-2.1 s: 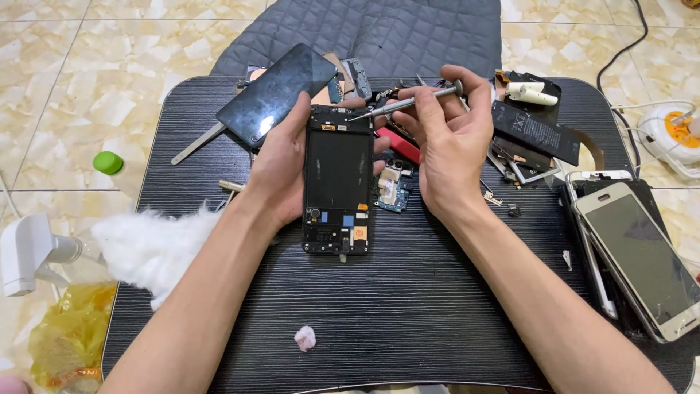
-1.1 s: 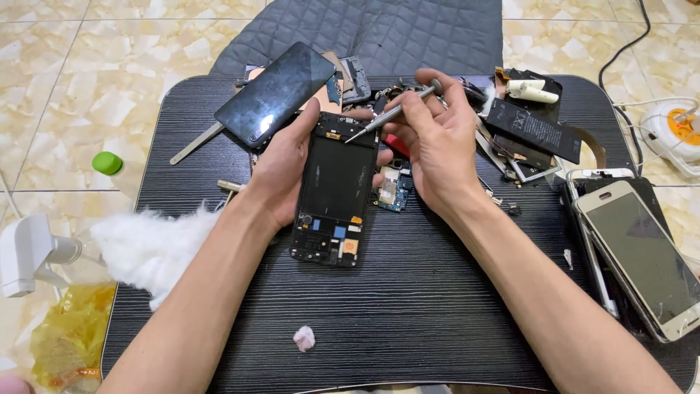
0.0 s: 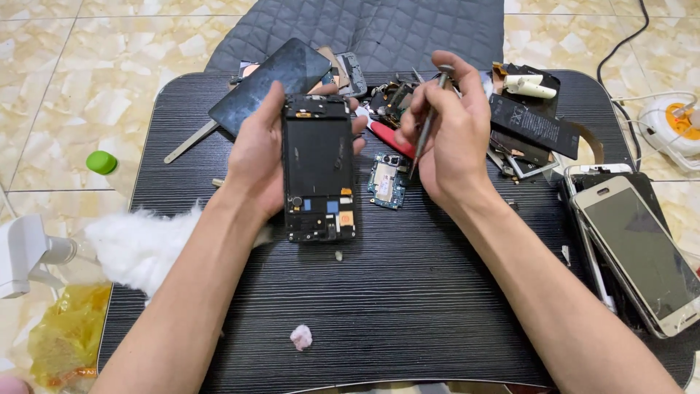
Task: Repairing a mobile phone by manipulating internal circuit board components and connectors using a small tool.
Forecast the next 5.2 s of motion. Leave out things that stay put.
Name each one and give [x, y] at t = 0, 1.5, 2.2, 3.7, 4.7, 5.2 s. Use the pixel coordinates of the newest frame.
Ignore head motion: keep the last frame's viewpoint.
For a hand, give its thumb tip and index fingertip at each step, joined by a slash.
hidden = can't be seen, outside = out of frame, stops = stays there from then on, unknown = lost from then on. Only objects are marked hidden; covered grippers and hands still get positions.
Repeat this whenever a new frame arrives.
small silver screwdriver: [429, 123] [386, 133] [400, 126] [398, 124] [373, 133] [389, 129]
left hand: [278, 81]/[337, 88] [279, 82]/[336, 89] [284, 84]/[343, 93] [289, 83]/[347, 97] [264, 80]/[320, 84] [271, 81]/[328, 88]
right hand: [426, 92]/[432, 58] [365, 124]/[357, 124] [362, 123]/[357, 112] [363, 139]/[363, 134] [366, 136]/[374, 139] [363, 119]/[369, 147]

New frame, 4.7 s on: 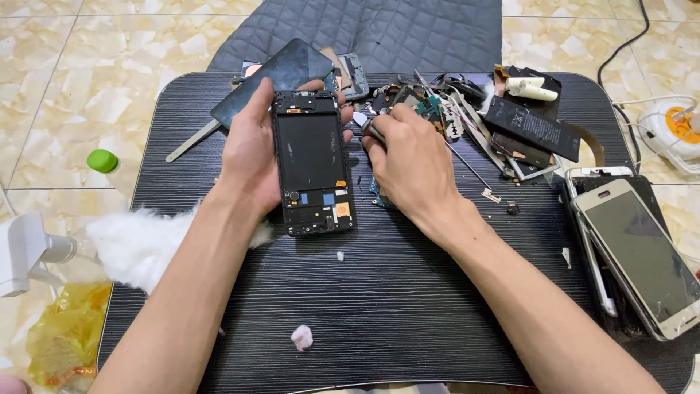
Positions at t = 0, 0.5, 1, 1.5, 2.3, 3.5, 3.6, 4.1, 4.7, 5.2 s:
opened black phone chassis: [313, 163] [315, 166] [317, 168] [319, 168] [326, 174] stops
small silver screwdriver: [375, 134] [392, 130] [392, 133] [383, 137] [411, 89] [385, 107] [380, 109] stops
left hand: [267, 79]/[323, 84] [275, 81]/[331, 88] [279, 82]/[337, 90] [278, 83]/[333, 88] [290, 80]/[350, 90] [295, 81]/[358, 94] stops
right hand: [369, 137]/[376, 140] [366, 119]/[372, 147] [366, 122]/[350, 129] [372, 139]/[384, 154] [449, 62]/[406, 85] [406, 89]/[376, 105] [405, 90]/[376, 103] [399, 90]/[372, 100] [405, 89]/[377, 104] [400, 93]/[371, 104]

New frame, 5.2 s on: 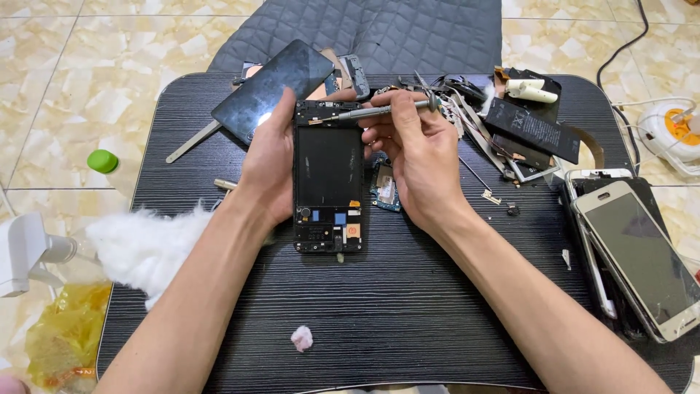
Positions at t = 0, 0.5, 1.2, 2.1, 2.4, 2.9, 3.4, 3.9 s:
small silver screwdriver: [378, 111] [375, 111] [371, 115] [364, 126] [354, 140] [347, 147] [333, 157] [338, 153]
left hand: [291, 85]/[357, 96] [289, 84]/[357, 94] [284, 86]/[352, 93] [281, 87]/[346, 95] [278, 89]/[340, 93] [277, 89]/[342, 97] [272, 93]/[331, 96] [276, 96]/[334, 100]
right hand: [400, 95]/[371, 106] [397, 97]/[372, 105] [387, 104]/[365, 108] [359, 129]/[354, 118] [342, 145]/[338, 133] [337, 153]/[335, 139] [327, 163]/[318, 155] [329, 164]/[323, 148]

